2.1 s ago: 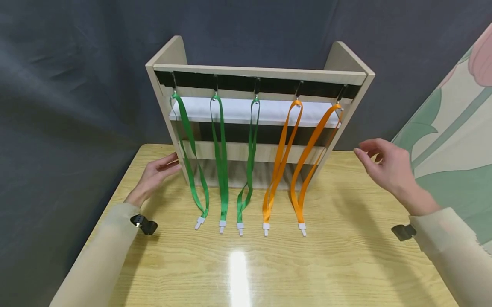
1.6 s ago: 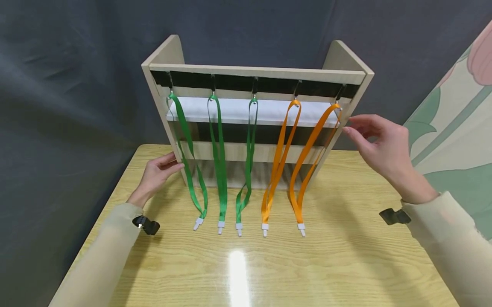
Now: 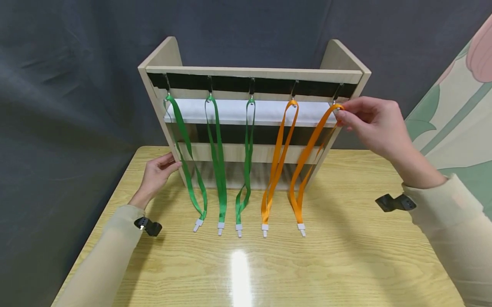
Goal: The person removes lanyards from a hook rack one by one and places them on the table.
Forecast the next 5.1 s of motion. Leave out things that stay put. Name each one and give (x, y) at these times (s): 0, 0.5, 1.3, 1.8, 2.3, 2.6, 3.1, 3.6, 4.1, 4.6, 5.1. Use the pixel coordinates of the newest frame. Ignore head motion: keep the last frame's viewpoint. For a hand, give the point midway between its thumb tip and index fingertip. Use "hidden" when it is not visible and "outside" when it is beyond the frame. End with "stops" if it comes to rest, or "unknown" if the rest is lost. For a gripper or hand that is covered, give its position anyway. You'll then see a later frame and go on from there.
orange lanyard: (304, 163) (315, 160) (356, 149) (370, 139) (383, 123) (382, 124) (369, 138) (360, 142) (351, 155) (346, 173) (342, 179)
right hand: (343, 114) (364, 108) (423, 86) (445, 71) (455, 59) (456, 58) (428, 87) (408, 114) (392, 151) (379, 173) (368, 179)

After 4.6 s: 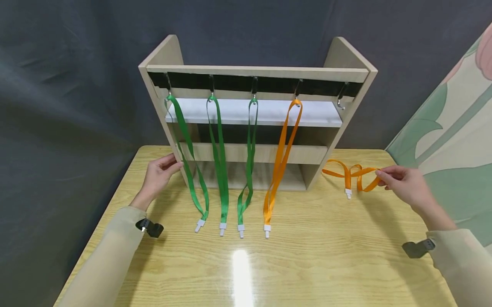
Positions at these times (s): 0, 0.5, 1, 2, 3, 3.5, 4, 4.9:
orange lanyard: (351, 175) (348, 180) (346, 181) (353, 188) stops
orange lanyard: (280, 165) (280, 165) (280, 165) (280, 165) (280, 165) (279, 167) (282, 167) (318, 161)
right hand: (384, 174) (373, 180) (370, 191) (382, 164) (305, 115) (302, 110) (311, 110) (361, 95)

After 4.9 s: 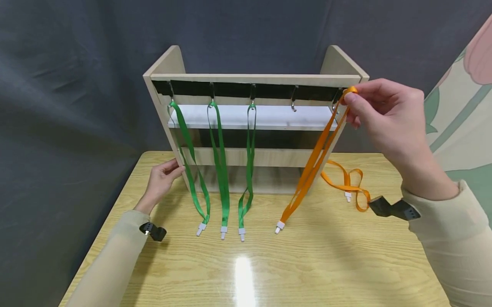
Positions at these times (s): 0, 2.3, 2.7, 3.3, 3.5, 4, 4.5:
orange lanyard: (315, 164) hidden (400, 202) (379, 222) (371, 226) (358, 230) (353, 233)

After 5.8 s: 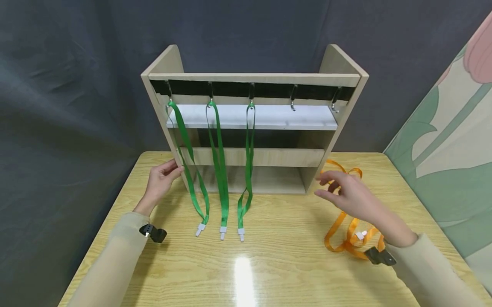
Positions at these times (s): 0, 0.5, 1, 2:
right hand: (321, 189) (276, 142) (254, 113) (261, 113)

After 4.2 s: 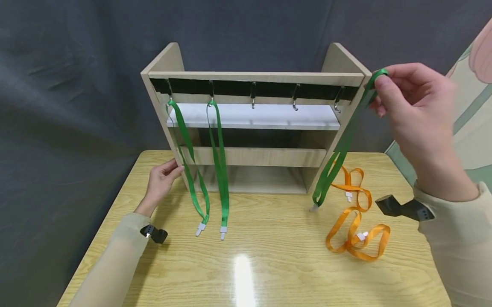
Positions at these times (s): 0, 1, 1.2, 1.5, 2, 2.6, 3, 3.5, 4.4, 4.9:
green lanyard: (342, 148) (335, 196) (328, 205) (317, 214) (311, 216) (306, 222) (299, 222) (298, 224) (295, 232) (295, 232)
right hand: (382, 81) (361, 149) (356, 157) (348, 165) (349, 175) (322, 204) (310, 220) (308, 231) (306, 224) (265, 172)

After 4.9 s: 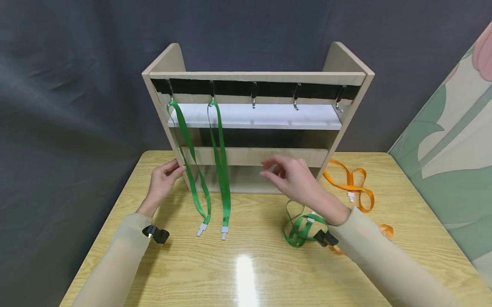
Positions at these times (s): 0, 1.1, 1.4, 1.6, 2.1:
right hand: (266, 172) (218, 112) stops

